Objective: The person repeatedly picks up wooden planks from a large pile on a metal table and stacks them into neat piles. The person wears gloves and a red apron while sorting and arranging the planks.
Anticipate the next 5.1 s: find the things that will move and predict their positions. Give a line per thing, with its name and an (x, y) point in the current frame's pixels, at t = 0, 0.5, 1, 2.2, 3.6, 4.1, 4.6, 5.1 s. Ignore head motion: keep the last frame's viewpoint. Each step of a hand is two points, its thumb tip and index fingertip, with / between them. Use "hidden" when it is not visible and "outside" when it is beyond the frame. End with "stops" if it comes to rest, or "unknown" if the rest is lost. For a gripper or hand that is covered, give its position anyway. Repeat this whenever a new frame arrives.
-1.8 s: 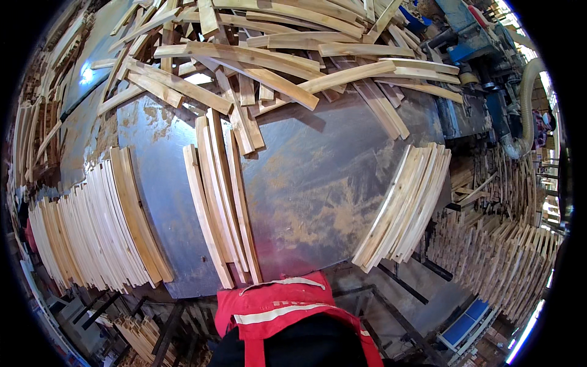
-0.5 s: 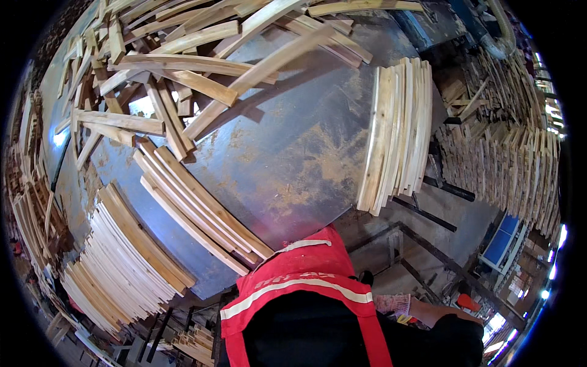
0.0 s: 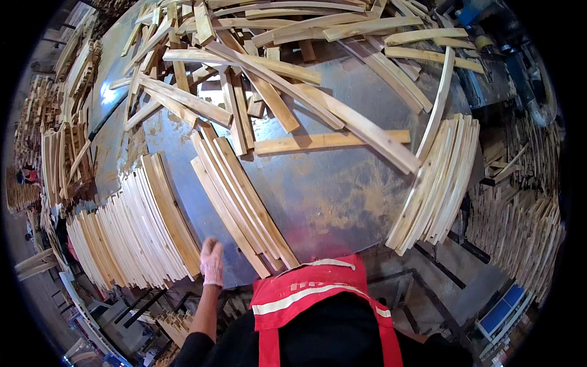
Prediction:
bundle of pale wooden planks: (238, 204) (239, 195) (239, 196) (249, 209) (257, 204) (257, 204) (243, 200) (250, 203)
pale narrow wooden plank: (437, 105) (437, 105) (437, 105) (437, 105) (419, 97) (425, 181) hidden hidden
light brown wooden plank: (280, 84) (280, 84) (280, 84) (280, 84) (307, 52) (236, 130) hidden hidden
pale plank with dark mark: hidden hidden hidden hidden hidden hidden (416, 178) (446, 230)
left hand: (220, 245)/(217, 239) (221, 210)/(219, 206) (221, 192)/(205, 194) (227, 176)/(228, 174) (251, 47)/(254, 46) (239, 156)/(242, 154) (231, 212)/(225, 204) (211, 213)/(207, 193)
right hand: (380, 272)/(378, 267) (378, 276)/(375, 270) (374, 210)/(373, 199) (275, 212)/(275, 204) (392, 141)/(411, 130) (398, 195)/(419, 178) (412, 194)/(419, 191) (442, 235)/(441, 236)

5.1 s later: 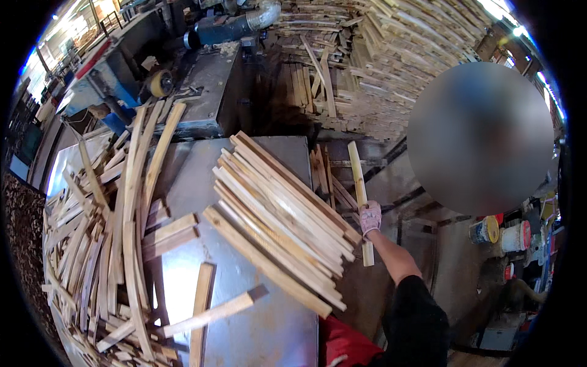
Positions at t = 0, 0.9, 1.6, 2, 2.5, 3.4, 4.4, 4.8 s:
orange-brown wooden plank: (201, 312) (201, 312) (201, 312) (201, 312) (201, 312) (222, 332) hidden hidden
pale tan wooden plank: (211, 316) (205, 319) (247, 365) outside outside hidden hidden hidden
tan wooden plank: hidden outside outside outside (208, 364) outside hidden hidden
right hand: (364, 205)/(365, 205) (246, 285)/(221, 283) (301, 365)/(281, 352) outside (248, 354)/(224, 345) (219, 350)/(209, 341) outside outside

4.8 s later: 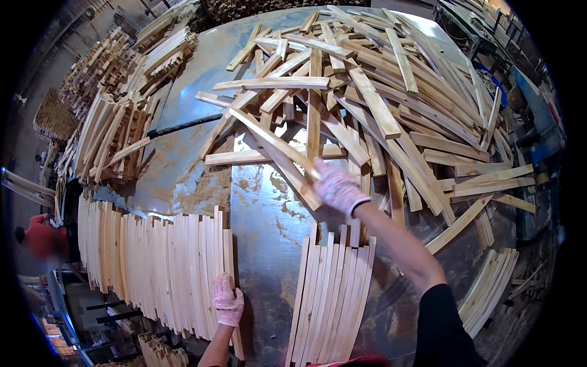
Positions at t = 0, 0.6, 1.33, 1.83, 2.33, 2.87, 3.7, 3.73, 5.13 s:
bundle of pale wooden planks: (330, 298) (330, 298) (324, 294) (320, 291) (320, 291) (320, 291) (326, 299) (326, 299) (307, 349)
pair of pale wooden planks: (280, 147) (320, 206) (428, 278) (470, 212) hidden hidden hidden hidden hidden
pair of long wooden planks: hidden hidden hidden (441, 198) (428, 183) (340, 173) hidden hidden hidden
yellowish wooden plank: (456, 228) (456, 228) (456, 228) (456, 228) (456, 228) (444, 274) hidden hidden hidden
left hand: (237, 290)/(228, 276) (265, 280)/(246, 257) (280, 301)/(277, 291) (351, 234)/(345, 205) (359, 187)/(372, 171) (269, 195)/(266, 168) (284, 339)/(273, 320) (285, 333)/(272, 313) (265, 327)/(260, 309)
right hand: (316, 185)/(317, 162) (350, 240)/(339, 223) (414, 318)/(407, 300) (455, 260)/(454, 247) (437, 213)/(454, 193) (434, 293)/(449, 276) (373, 303)/(386, 285) (371, 300)/(385, 282) (353, 364)/(359, 335)

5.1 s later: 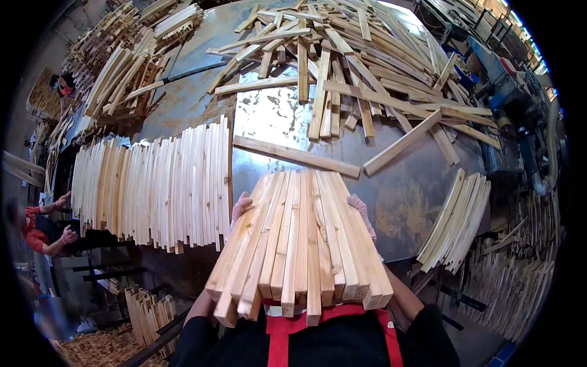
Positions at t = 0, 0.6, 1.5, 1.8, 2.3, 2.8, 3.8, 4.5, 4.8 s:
bundle of pale wooden planks: (301, 234) (295, 214) (292, 213) (293, 215) (291, 211) (170, 185) (149, 191) (145, 192) (188, 208)
left hand: (261, 208)/(256, 192) (251, 222)/(249, 208) (254, 221)/(242, 205) (265, 224)/(251, 212) (267, 221)/(246, 214) (146, 189)/(149, 193) (128, 187)/(127, 193) (111, 204)/(113, 204) (137, 248)/(135, 248)
right hand: (348, 222)/(347, 199) (335, 217)/(343, 200) (324, 226)/(339, 203) (318, 229)/(334, 210) (322, 215)/(333, 193) (182, 188)/(197, 163) (154, 190)/(170, 172) (148, 199)/(162, 183) (144, 146)/(148, 137)

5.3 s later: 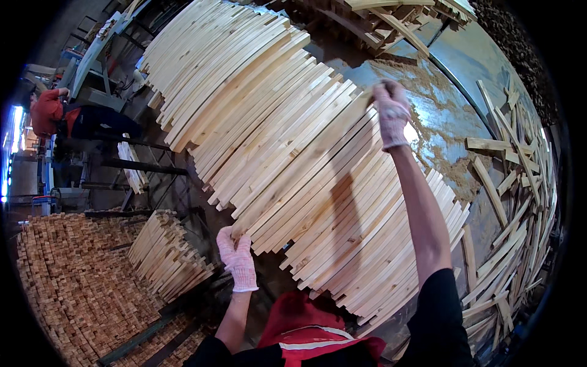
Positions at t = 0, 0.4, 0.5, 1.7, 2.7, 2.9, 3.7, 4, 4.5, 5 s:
thin knotty wooden plank: (303, 161) (441, 207) (451, 216) (453, 347) (449, 360) hidden hidden hidden hidden hidden
smooth pale wooden plank: (470, 261) (470, 261) (470, 261) (426, 299) (443, 295) (444, 296) (482, 293) (481, 293) (452, 306) (430, 301)
long pale wooden plank: hidden hidden hidden hidden hidden hidden hidden (529, 257) (488, 291) (432, 298)
left hand: (246, 236)/(234, 227) (377, 273)/(374, 264) (393, 281)/(393, 273) (449, 270)/(444, 264) (435, 303)/(439, 284) (440, 302)/(448, 284) (471, 305)/(481, 287) (469, 309)/(480, 290) (437, 321)/(444, 304) (425, 318)/(420, 295)
right hand: (376, 87)/(381, 84) (436, 222)/(426, 202) (441, 240)/(434, 221) (429, 364)/(434, 363) (430, 364)/outside (442, 342)/(450, 342) unknown

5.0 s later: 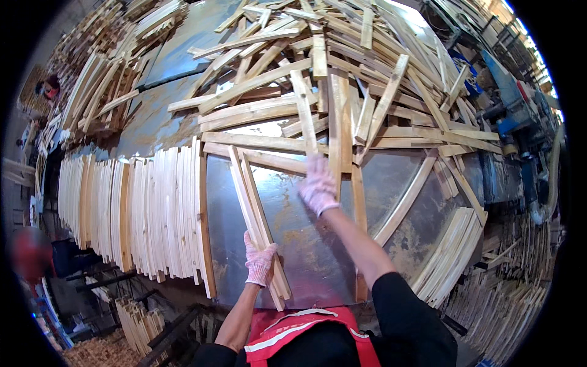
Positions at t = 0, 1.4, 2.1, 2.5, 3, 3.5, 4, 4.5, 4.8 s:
flat pale wooden plank: (305, 119) (245, 199) hidden hidden hidden hidden hidden hidden hidden
small bunch of wooden planks: hidden (243, 242) (254, 233) (271, 237) (243, 244) stops
knotty tan wooden plank: hidden (344, 170) (379, 209) (430, 262) hidden hidden hidden hidden hidden
yellow-toned wooden plank: hidden hidden (283, 151) (283, 151) (278, 158) (295, 111) hidden hidden hidden
wide knotty wooden plank: hidden (303, 108) (303, 108) (303, 108) (303, 108) (303, 108) (346, 143) (336, 135) (381, 100)
pinkish pale wooden plank: hidden hidden hidden hidden hidden (201, 106) (201, 106) (201, 109) (217, 100)
left hand: (275, 246)/(246, 232) (259, 238)/(221, 232) (261, 208)/(223, 197) (284, 229)/(253, 206) (249, 171)/(242, 151) (239, 122)/(234, 102) (227, 138)/(197, 128) (218, 114)/(202, 114) (232, 116)/(216, 105)
right hand: (300, 184)/(309, 159) (273, 238)/(270, 235) (375, 221)/(385, 216) (429, 256)/(445, 244) (338, 147)/(331, 129) (345, 108)/(343, 99) (367, 223)/(373, 215) (370, 187)/(384, 161) (378, 146)/(397, 128)

